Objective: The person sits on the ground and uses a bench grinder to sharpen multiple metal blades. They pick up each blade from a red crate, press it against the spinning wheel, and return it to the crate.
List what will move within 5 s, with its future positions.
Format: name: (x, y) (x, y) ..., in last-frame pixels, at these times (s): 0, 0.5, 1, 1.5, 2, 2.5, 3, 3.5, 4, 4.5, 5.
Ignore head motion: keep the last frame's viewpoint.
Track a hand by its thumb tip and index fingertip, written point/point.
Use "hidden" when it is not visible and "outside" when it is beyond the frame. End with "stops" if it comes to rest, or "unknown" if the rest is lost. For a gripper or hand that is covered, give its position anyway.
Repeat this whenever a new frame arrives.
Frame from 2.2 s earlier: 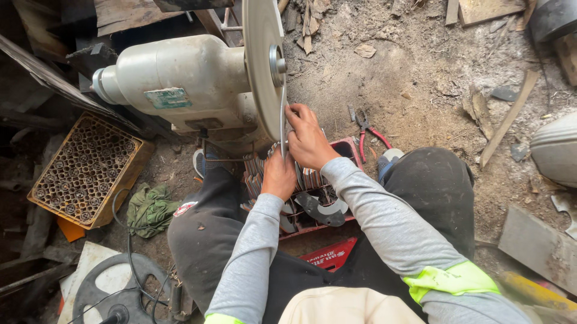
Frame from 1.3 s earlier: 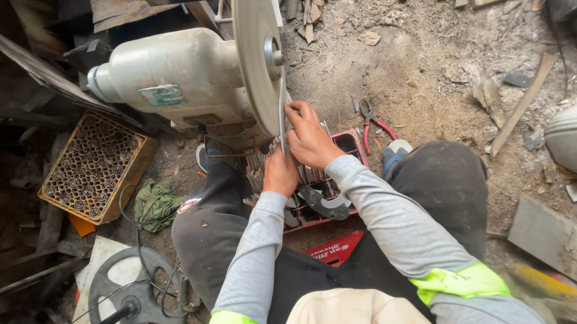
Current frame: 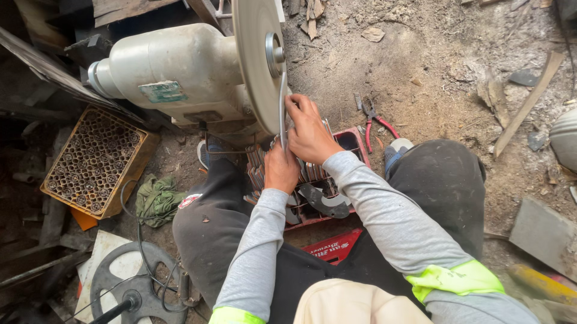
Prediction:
silver-gray curved metal blade: (283, 110) (281, 137) (302, 168) (284, 126) (284, 130) (291, 140) (283, 124) (281, 151) (284, 131) (288, 145) (281, 129)
left hand: (289, 143)/(289, 138) (291, 172)/(288, 163) (305, 195)/(281, 170) (293, 156)/(298, 150) (288, 160)/(296, 159) (301, 171)/(296, 154) (289, 150)/(295, 152) (288, 180)/(270, 157) (291, 159)/(296, 152) (298, 175)/(283, 151) (287, 160)/(294, 155)
right hand: (294, 127)/(286, 97) (294, 161)/(283, 129) (329, 161)/(318, 150) (293, 135)/(288, 112) (295, 143)/(286, 119) (305, 145)/(292, 127) (295, 136)/(286, 110) (316, 159)/(304, 153) (295, 138)/(285, 113) (308, 147)/(295, 135) (293, 145)/(285, 117)

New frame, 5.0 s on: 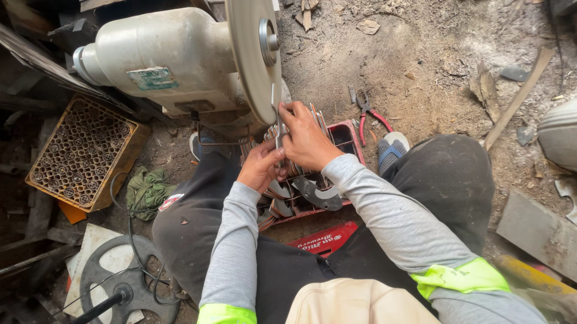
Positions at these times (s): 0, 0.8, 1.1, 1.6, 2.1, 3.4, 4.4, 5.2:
silver-gray curved metal blade: (277, 119) (301, 126) (286, 113) (280, 103) (290, 149) (342, 171) stops
dark curved metal blade with orange patches: (313, 197) (313, 197) (313, 197) (313, 197) (313, 197) (319, 167) (280, 102) (290, 119)
left hand: (283, 151)/(290, 146) (317, 164)/(297, 143) (290, 151)/(294, 136) (282, 137)/(290, 128) (290, 184)/(283, 161) (327, 171)/(316, 168) (287, 139)/(294, 139) (295, 155)/(292, 138)
right hand: (289, 136)/(281, 107) (307, 143)/(313, 132) (299, 125)/(291, 105) (289, 124)/(284, 95) (310, 165)/(294, 145) (316, 154)/(326, 139) (293, 108)/(286, 85) (303, 122)/(292, 98)

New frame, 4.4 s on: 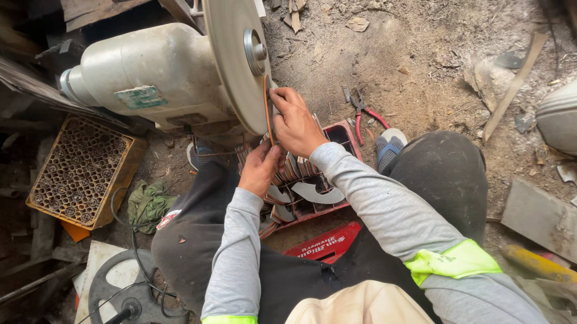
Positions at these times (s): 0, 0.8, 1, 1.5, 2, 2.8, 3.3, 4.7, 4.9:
dark curved metal blade with orange patches: (268, 110) (280, 126) (270, 108) (267, 119) (285, 134) (271, 112) (282, 144) (286, 156) (299, 157)
left hand: (278, 146)/(286, 145) (287, 162)/(284, 144) (279, 145)/(286, 142) (277, 157)/(285, 153) (285, 172)/(273, 151) (278, 148)/(283, 146) (281, 183)/(266, 159) (302, 193)/(294, 178) (337, 200)/(314, 194)
right hand: (281, 115)/(272, 92) (292, 128)/(280, 104) (286, 117)/(276, 88) (281, 132)/(272, 101) (292, 130)/(283, 122) (283, 128)/(276, 96) (302, 158)/(286, 148) (299, 180)/(280, 145) (313, 177)/(305, 160)

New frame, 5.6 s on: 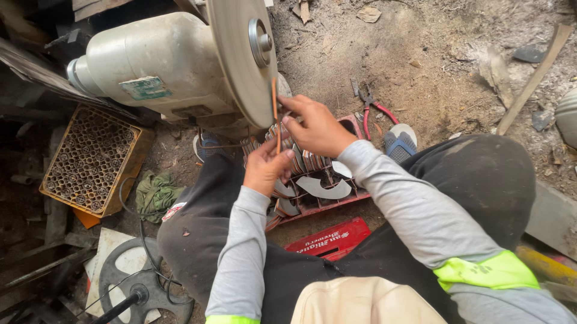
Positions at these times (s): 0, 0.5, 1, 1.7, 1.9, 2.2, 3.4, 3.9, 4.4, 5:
dark curved metal blade with orange patches: (276, 114) (275, 108) (281, 140) (273, 108) (273, 122) (284, 144) (289, 156) (293, 149) (296, 147) (272, 106)
left hand: (292, 153)/(289, 135) (286, 143)/(286, 133) (294, 177)/(267, 148) (286, 145)/(286, 132) (289, 159)/(290, 145) (298, 179)/(273, 152) (297, 190)/(274, 163) (303, 184)/(278, 156) (311, 186)/(286, 156) (282, 137)/(286, 129)
right hand: (287, 119)/(281, 97) (291, 121)/(276, 90) (306, 141)/(287, 134) (289, 121)/(277, 95) (292, 136)/(278, 110) (306, 146)/(289, 140) (306, 158)/(294, 146) (303, 149)/(294, 142) (300, 141)/(288, 126) (286, 118)/(275, 92)

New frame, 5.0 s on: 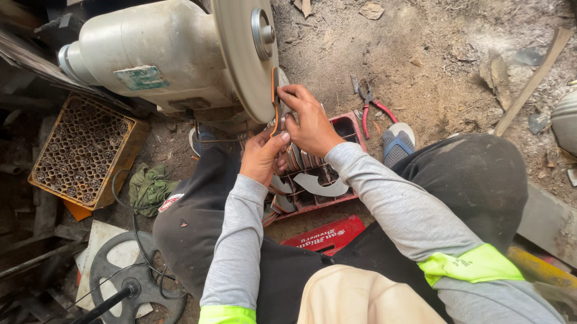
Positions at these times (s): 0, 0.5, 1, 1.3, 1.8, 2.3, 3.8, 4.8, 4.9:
dark curved metal blade with orange patches: (276, 103) (277, 137) (285, 132) (276, 104) (286, 142) (303, 131) (290, 118) (289, 140) (292, 131)
left hand: (285, 135)/(289, 127) (290, 169)/(291, 158) (303, 166)/(293, 145) (286, 140)/(288, 129) (298, 175)/(277, 152) (300, 168)/(280, 142) (297, 158)/(287, 134) (282, 175)/(277, 151) (289, 172)/(278, 144)
right hand: (290, 116)/(279, 89) (299, 145)/(282, 123) (300, 138)/(285, 120) (291, 117)/(281, 91) (303, 152)/(287, 138) (308, 129)/(303, 121) (303, 127)/(289, 106) (307, 151)/(293, 143) (298, 141)/(289, 130)

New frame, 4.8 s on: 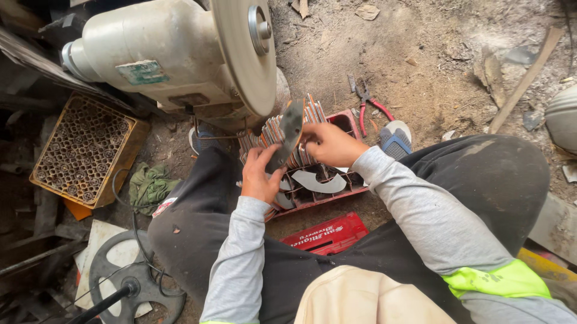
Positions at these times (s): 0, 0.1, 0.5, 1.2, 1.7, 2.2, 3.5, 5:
dark curved metal blade with orange patches: (288, 136) (291, 127) (276, 88) (275, 129) (286, 120) (276, 106) (274, 87) (275, 98)
left hand: (282, 171)/(277, 147) (288, 167)/(277, 140) (286, 128)/(289, 118) (284, 173)/(286, 157) (290, 163)/(279, 141) (288, 151)/(287, 136) (285, 127)/(287, 120) (285, 133)/(288, 126)
right hand: (307, 146)/(292, 139) (297, 136)/(288, 125) (290, 106)/(283, 75) (290, 153)/(284, 121) (297, 131)/(283, 117) (287, 124)/(281, 89) (288, 109)/(281, 70) (291, 107)/(282, 87)

